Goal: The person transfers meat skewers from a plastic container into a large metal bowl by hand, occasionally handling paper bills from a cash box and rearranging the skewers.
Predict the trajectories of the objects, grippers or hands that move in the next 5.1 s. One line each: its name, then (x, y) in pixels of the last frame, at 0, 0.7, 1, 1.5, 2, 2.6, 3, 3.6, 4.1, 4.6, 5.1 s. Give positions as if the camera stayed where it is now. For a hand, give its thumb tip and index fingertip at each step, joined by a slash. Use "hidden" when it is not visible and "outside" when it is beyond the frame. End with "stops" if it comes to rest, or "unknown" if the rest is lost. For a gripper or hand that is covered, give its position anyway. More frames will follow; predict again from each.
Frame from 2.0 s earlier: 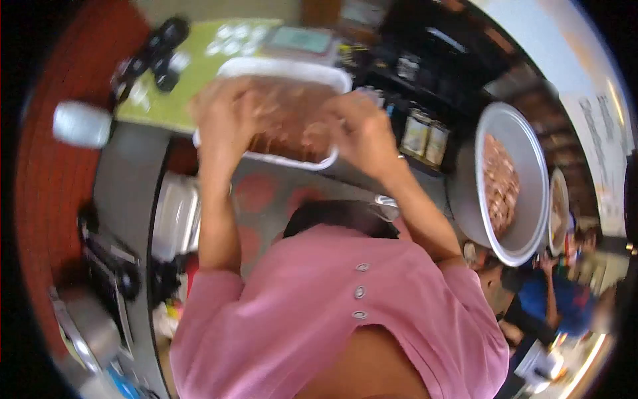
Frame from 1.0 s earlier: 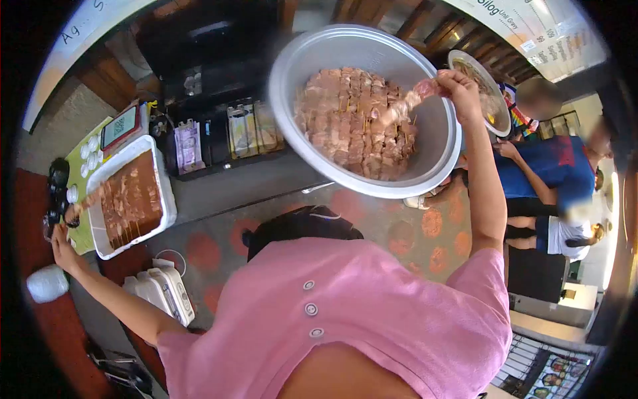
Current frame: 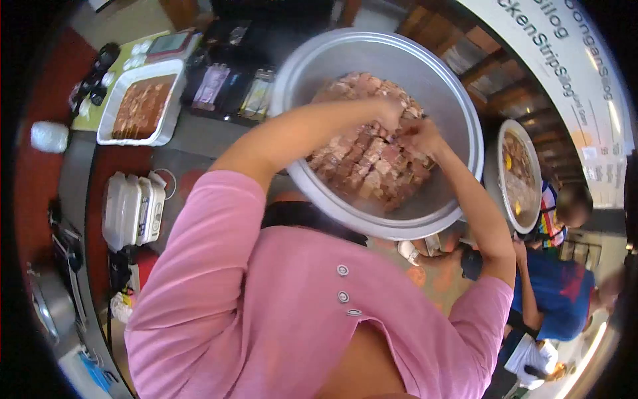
raw meat skewer: hidden hidden hidden hidden (112, 113) (101, 107) (97, 105) (107, 105) (121, 89) (359, 43) (405, 172)
raw meat skewer: hidden hidden hidden hidden hidden hidden hidden (95, 127) (114, 117) (115, 113) (227, 17)
left hand: (393, 133)/(395, 124) (224, 102)/(221, 101) (130, 148)/(129, 146) (102, 134)/(101, 133) (101, 129)/(100, 129) (113, 125)/(114, 125) (105, 120)/(103, 121) (86, 112)/(85, 113) (97, 107)/(96, 107) (83, 102)/(85, 101) outside
right hand: (400, 138)/(402, 134) (348, 83)/(349, 78) (183, 102)/(181, 98) (116, 130)/(113, 129) (113, 130)/(113, 129) (103, 88)/(102, 87) (100, 86)/(100, 83) (106, 95)/(106, 93) (122, 78)/(123, 77) (430, 19)/(425, 16) (418, 147)/(417, 140)

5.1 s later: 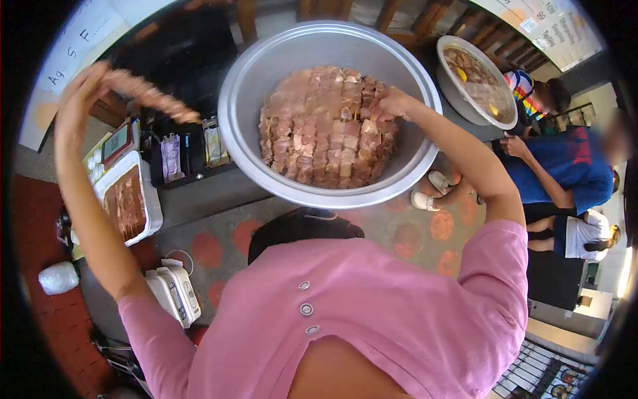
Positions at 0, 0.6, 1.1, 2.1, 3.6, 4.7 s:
raw meat skewer: (150, 96) (368, 120) (368, 137) hidden hidden hidden
raw meat skewer: hidden hidden hidden (113, 217) (90, 221) (110, 124)
raw meat skewer: hidden hidden hidden hidden (86, 246) (108, 221)
left hand: (94, 72)/(104, 66) (392, 88)/(387, 90) (383, 107)/(380, 98) (99, 247)/(98, 248) (73, 236)/(73, 237) (84, 216)/(84, 218)
right hand: (369, 108)/(365, 102) (446, 88)/(447, 71) (463, 122)/(465, 101) (118, 217)/(116, 216) (82, 210)/(81, 209) (131, 83)/(135, 80)

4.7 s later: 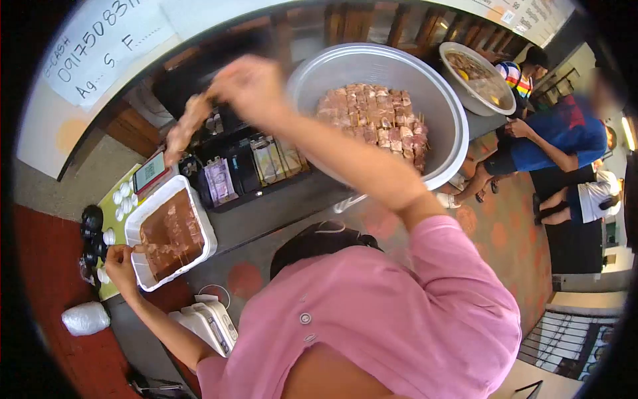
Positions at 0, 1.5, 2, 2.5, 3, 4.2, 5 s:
raw meat skewer: (155, 248) (374, 148) hidden hidden hidden hidden hidden
raw meat skewer: hidden hidden hidden hidden hidden (153, 246) (183, 230)
left hand: (124, 244)/(124, 247) (368, 133)/(366, 132) (328, 118)/(327, 112) (165, 266)/(160, 265) (173, 261)/(170, 260) (129, 257)/(125, 257) (132, 257)/(132, 259)
right hand: (216, 85)/(220, 83) (435, 178)/(438, 169) (381, 169)/(371, 156) (182, 245)/(178, 245) (179, 262)/(178, 261) (154, 239)/(152, 233) (185, 210)/(187, 208)

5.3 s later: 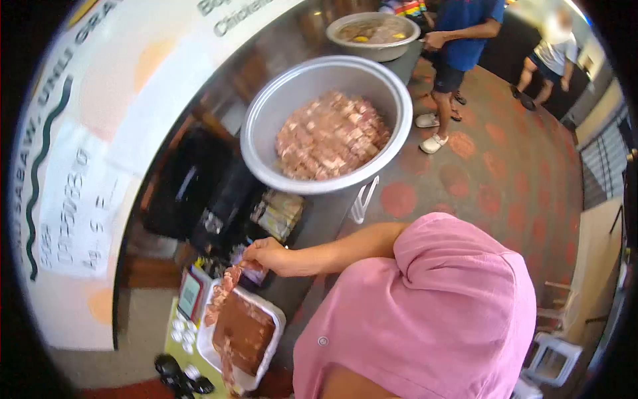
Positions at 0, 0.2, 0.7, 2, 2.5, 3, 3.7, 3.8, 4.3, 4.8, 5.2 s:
raw meat skewer: (223, 291) (223, 209) (346, 78) (344, 100) hidden hidden hidden hidden hidden hidden hidden
raw meat skewer: (228, 367) (193, 348) (289, 99) (321, 115) hidden hidden hidden hidden hidden hidden hidden
left hand: (219, 384)/(223, 383) (195, 367)/(196, 362) (251, 97)/(253, 100) (313, 93)/(311, 91) (333, 141)/(330, 135) (293, 146)/(293, 130) (212, 359)/(209, 356) (222, 367)/(220, 364) (247, 357)/(244, 355) (255, 340)/(255, 338) (268, 333)/(268, 332)
right hand: (241, 249)/(243, 253) (280, 170)/(276, 177) (372, 52)/(372, 52) (341, 86)/(338, 81) (345, 127)/(347, 125) (345, 128)/(340, 124) (239, 322)/(230, 326) (244, 326)/(237, 331) (268, 319)/(267, 319) (260, 322)/(259, 322) (258, 323)/(252, 328)

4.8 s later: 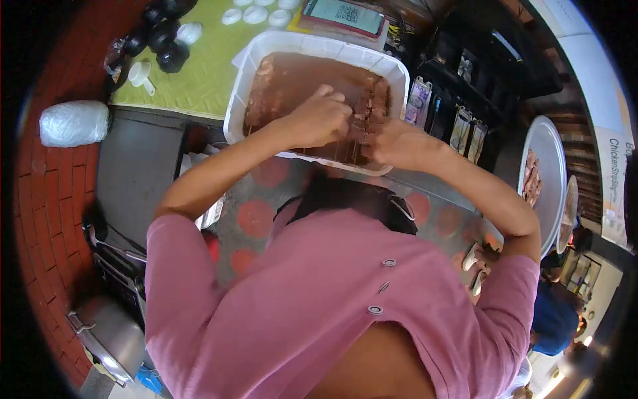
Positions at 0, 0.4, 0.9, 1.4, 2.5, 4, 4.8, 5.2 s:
raw meat skewer: (379, 105) (379, 102) (378, 101) (365, 96) (356, 98) (346, 121) (558, 188) (533, 192)
raw meat skewer: hidden hidden hidden hidden (286, 110) (298, 102) (549, 154) (542, 188)
left hand: (334, 136)/(338, 136) (348, 152)/(348, 151) (341, 147)/(349, 143) (361, 124)/(353, 115) (313, 107)/(311, 106) (236, 95)/(237, 91) (547, 177)/(553, 170) (547, 176)/(553, 176)
right hand: (382, 151)/(377, 147) (390, 153)/(377, 143) (386, 144)/(377, 132) (372, 119)/(369, 105) (408, 86)/(408, 76) (431, 149)/(438, 141) (580, 213)/(583, 211) (555, 210)/(557, 208)

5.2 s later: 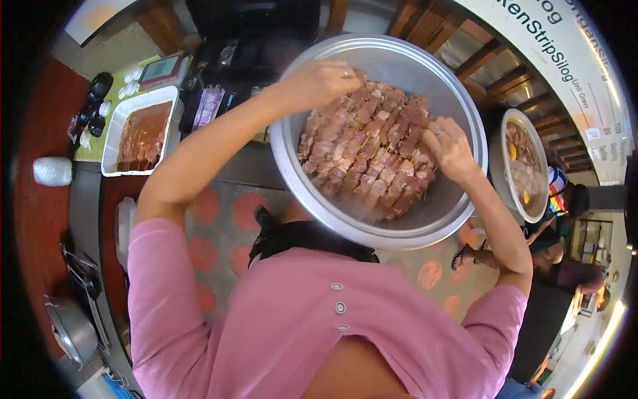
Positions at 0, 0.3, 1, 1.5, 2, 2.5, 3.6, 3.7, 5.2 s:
raw meat skewer: (411, 140) (398, 151) hidden hidden hidden hidden hidden hidden hidden
raw meat skewer: (344, 110) (343, 140) hidden hidden hidden hidden hidden hidden hidden
raw meat skewer: hidden hidden hidden hidden (137, 146) (128, 131) (124, 128) (123, 131) (202, 19)
raw meat skewer: hidden hidden hidden hidden hidden hidden (122, 147) (123, 147) (100, 134)
left hand: (343, 87)/(352, 82) (347, 121)/(352, 116) (353, 120)/(352, 112) (130, 176)/(127, 173) (108, 168)/(105, 163) (151, 155)/(148, 153) (120, 135)/(119, 140) (121, 139)/(121, 141) (79, 152)/(78, 152)
right hand: (429, 139)/(425, 131) (405, 143)/(400, 136) (383, 149)/(364, 138) (184, 125)/(178, 124) (142, 162)/(142, 160) (115, 114)/(114, 110) (125, 111)/(126, 107) (125, 115)/(126, 111) outside

